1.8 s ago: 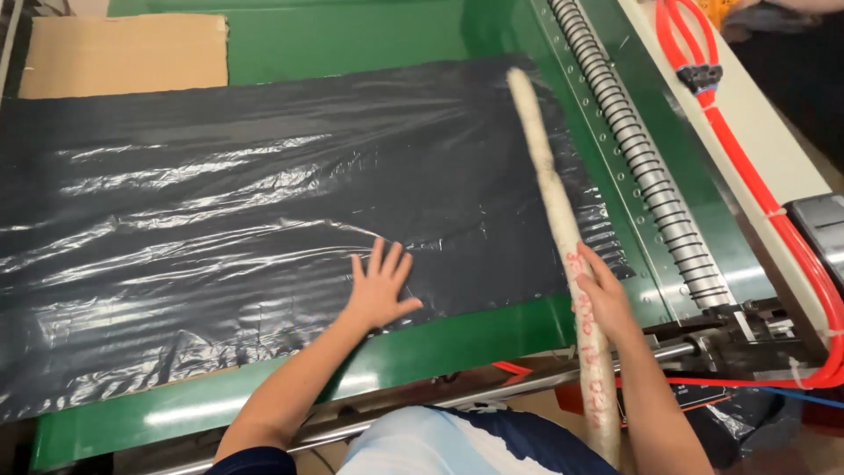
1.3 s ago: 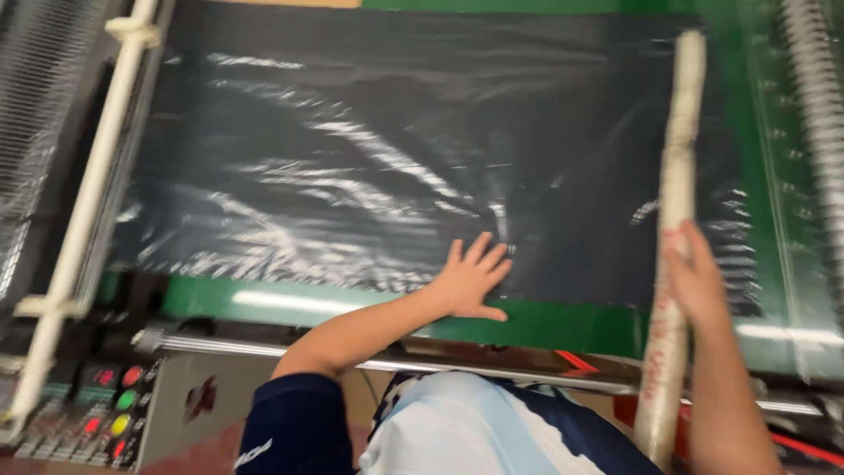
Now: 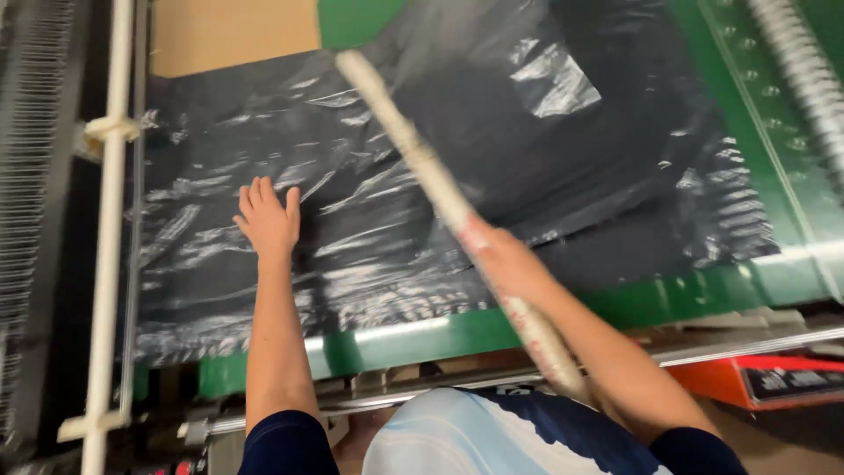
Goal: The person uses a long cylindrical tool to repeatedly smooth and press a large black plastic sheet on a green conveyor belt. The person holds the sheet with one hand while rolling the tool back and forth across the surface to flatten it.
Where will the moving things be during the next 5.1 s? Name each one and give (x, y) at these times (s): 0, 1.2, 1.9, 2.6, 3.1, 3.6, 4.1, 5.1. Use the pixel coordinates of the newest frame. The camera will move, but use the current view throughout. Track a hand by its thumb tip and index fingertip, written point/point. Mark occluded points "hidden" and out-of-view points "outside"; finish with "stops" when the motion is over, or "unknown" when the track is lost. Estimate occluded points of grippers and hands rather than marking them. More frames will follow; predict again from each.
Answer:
long white wrapped stick: (468, 227) (321, 284) (648, 219) (459, 204) (306, 287) (673, 234) (543, 194) (580, 223)
black plastic sheets: (435, 185) (438, 203) (400, 189) (427, 208) (427, 208) (416, 189) (424, 181) (426, 189)
left hand: (296, 190)/(267, 180) (198, 230)/(172, 217) (343, 193)/(315, 180) (288, 192)/(264, 186) (174, 235)/(161, 228) (326, 183)/(298, 173) (313, 176)/(288, 166) (303, 195)/(276, 183)
right hand: (473, 242)/(462, 217) (391, 323)/(359, 297) (659, 230)/(659, 197) (503, 239)/(484, 207) (377, 315)/(349, 296) (678, 235)/(683, 206) (569, 234)/(561, 195) (585, 232)/(583, 207)

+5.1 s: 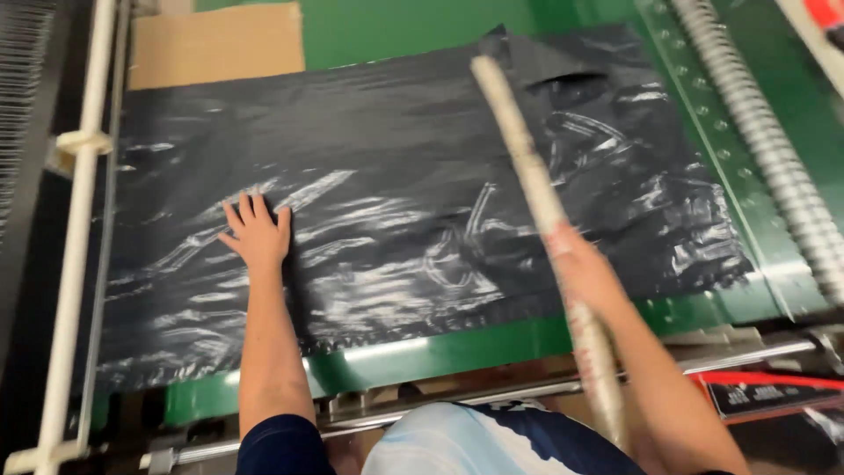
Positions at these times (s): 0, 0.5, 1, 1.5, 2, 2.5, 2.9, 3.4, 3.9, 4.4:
long white wrapped stick: (557, 240) (607, 216) (305, 269) (353, 263) (649, 258) (485, 226) (272, 315) (569, 261) (655, 247) (321, 278)
black plastic sheets: (409, 205) (417, 188) (417, 201) (417, 201) (396, 210) (422, 203) (422, 203) (422, 209) (414, 203) (443, 200)
left hand: (285, 210)/(258, 197) (316, 207)/(295, 193) (164, 253)/(144, 237) (207, 224)/(195, 215) (327, 207)/(301, 192) (282, 212)/(261, 196) (160, 271)/(131, 252) (290, 209)/(262, 195) (335, 211)/(309, 193) (207, 239)/(191, 227)
right hand: (561, 249)/(559, 225) (616, 244)/(616, 207) (378, 310)/(345, 281) (409, 307)/(386, 275) (648, 252)/(652, 220) (519, 265)/(505, 229) (372, 357)/(333, 335) (573, 276)/(567, 246) (657, 262)/(666, 226) (414, 330)/(382, 305)

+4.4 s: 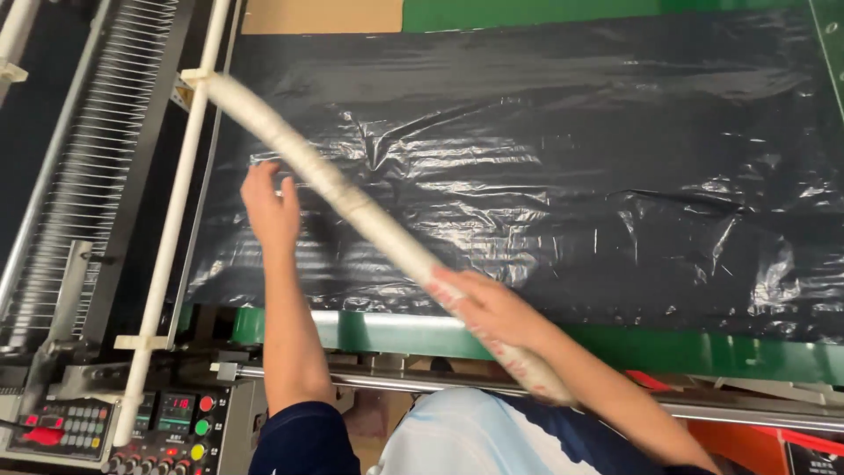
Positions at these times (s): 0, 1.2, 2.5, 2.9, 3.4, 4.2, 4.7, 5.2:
long white wrapped stick: (385, 235) (749, 286) (727, 309) (732, 289) (438, 210) (733, 297) (715, 277) (356, 238)
black plastic sheets: (521, 178) (481, 181) (478, 193) (474, 193) (504, 176) (461, 193) (478, 185) (512, 173)
left hand: (288, 179)/(276, 166) (399, 176)/(375, 157) (388, 167)/(366, 147) (419, 174)/(395, 153) (317, 159)/(296, 136) (390, 171)/(365, 151) (395, 170)/(371, 148) (260, 178)/(245, 161)
right hand: (465, 304)/(437, 272) (758, 267)/(778, 241) (732, 327)/(744, 288) (731, 325)/(744, 283) (503, 304)/(489, 262) (733, 294)/(753, 265) (706, 283)/(729, 246) (451, 323)/(426, 285)

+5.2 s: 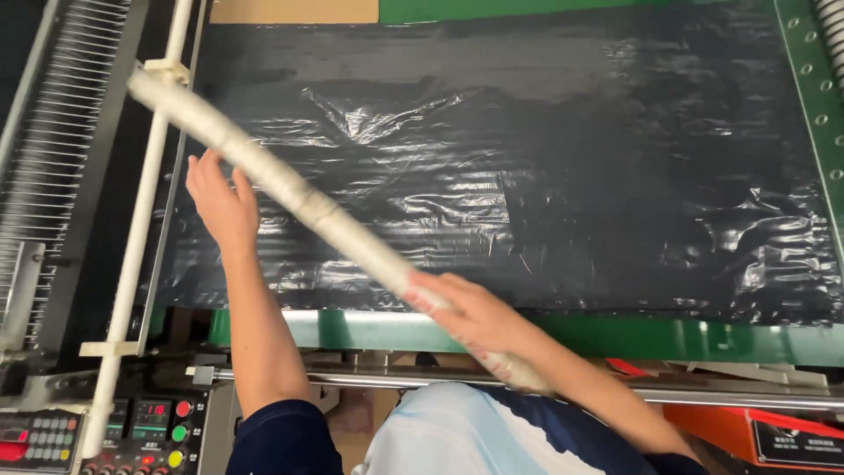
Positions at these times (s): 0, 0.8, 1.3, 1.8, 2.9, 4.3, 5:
long white wrapped stick: (340, 231) (571, 197) (540, 197) (389, 201) (710, 292) (320, 275) (369, 240)
black plastic sheets: hidden hidden hidden hidden (446, 177) (474, 174) (474, 174)
left hand: (237, 170)/(220, 152) (325, 194)/(308, 172) (314, 193)/(294, 171) unknown
right hand: (439, 315)/(414, 277) (582, 269)/(581, 232) (560, 271)/(557, 233) (457, 289)/(441, 252) (710, 315)/(719, 278) (419, 336)/(389, 306) (444, 309)/(422, 276)

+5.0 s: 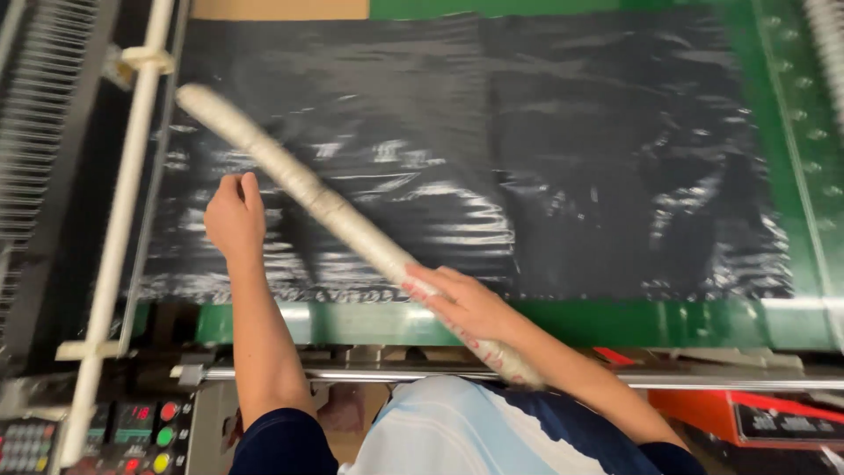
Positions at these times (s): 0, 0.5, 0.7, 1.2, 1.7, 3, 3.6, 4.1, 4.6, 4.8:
long white wrapped stick: (359, 235) (700, 272) (697, 238) (337, 230) (359, 235) (349, 231) (577, 230) (690, 238) (343, 229) (294, 263)
black plastic sheets: (455, 158) (442, 160) (440, 154) (471, 164) (471, 164) (471, 164) (435, 167) (438, 155) (465, 166) (465, 166)
left hand: (249, 176)/(248, 186) (367, 162)/(343, 143) (377, 163)/(352, 143) (215, 164)/(204, 147) (236, 169)/(212, 156) (200, 177)/(188, 165) (317, 155)/(293, 145) (363, 157)/(339, 141) (231, 172)/(208, 149) (187, 187)/(158, 173)
right hand: (435, 302)/(413, 270) (695, 274)/(708, 243) (689, 267)/(705, 229) (432, 303)/(409, 273) (435, 302)/(414, 269) (440, 308)/(416, 273) (585, 271)/(586, 238) (686, 254)/(699, 222) (447, 313)/(425, 282) (410, 329)/(382, 301)

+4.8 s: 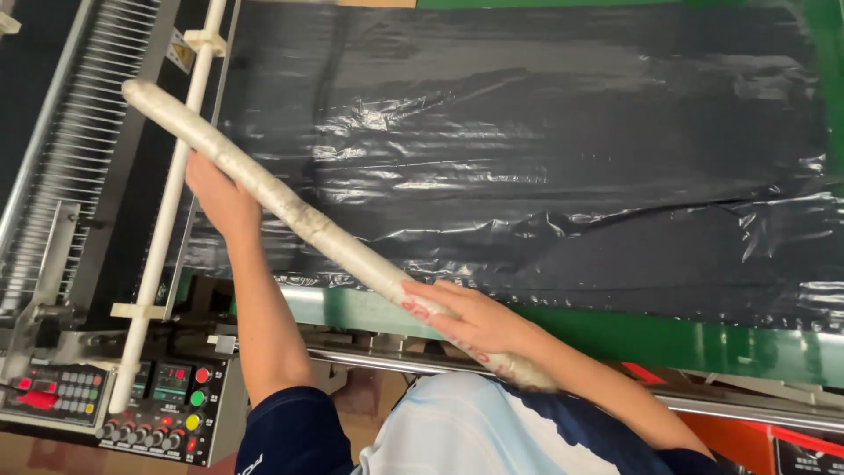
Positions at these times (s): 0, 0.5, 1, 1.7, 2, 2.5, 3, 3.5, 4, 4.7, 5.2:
long white wrapped stick: (332, 240) (661, 246) (761, 270) (350, 228) (493, 224) (771, 281) (430, 204) (379, 222) (749, 291) (590, 213) (404, 212)
black plastic sheets: (514, 158) (495, 158) (490, 153) (512, 157) (512, 157) (506, 150) (516, 152) (516, 152) (478, 154) (508, 154) (508, 154)
left hand: (236, 159)/(211, 143) (363, 145)/(340, 125) (396, 149)/(375, 130) (248, 154)/(235, 134) (316, 144)/(301, 131) (412, 150)/(389, 124) (308, 138)/(289, 114) (271, 152)/(260, 132) (415, 151)/(394, 128) (384, 143)/(365, 118) (280, 141)/(271, 127)
right hand: (440, 317)/(414, 286) (662, 277)/(667, 243) (765, 273)/(781, 244) (448, 304)/(420, 270) (523, 275)/(515, 239) (766, 293)/(788, 264) (494, 285)/(474, 246) (457, 295)/(434, 262) (743, 288)/(761, 253) (607, 279)/(607, 236) (478, 295)/(459, 259)

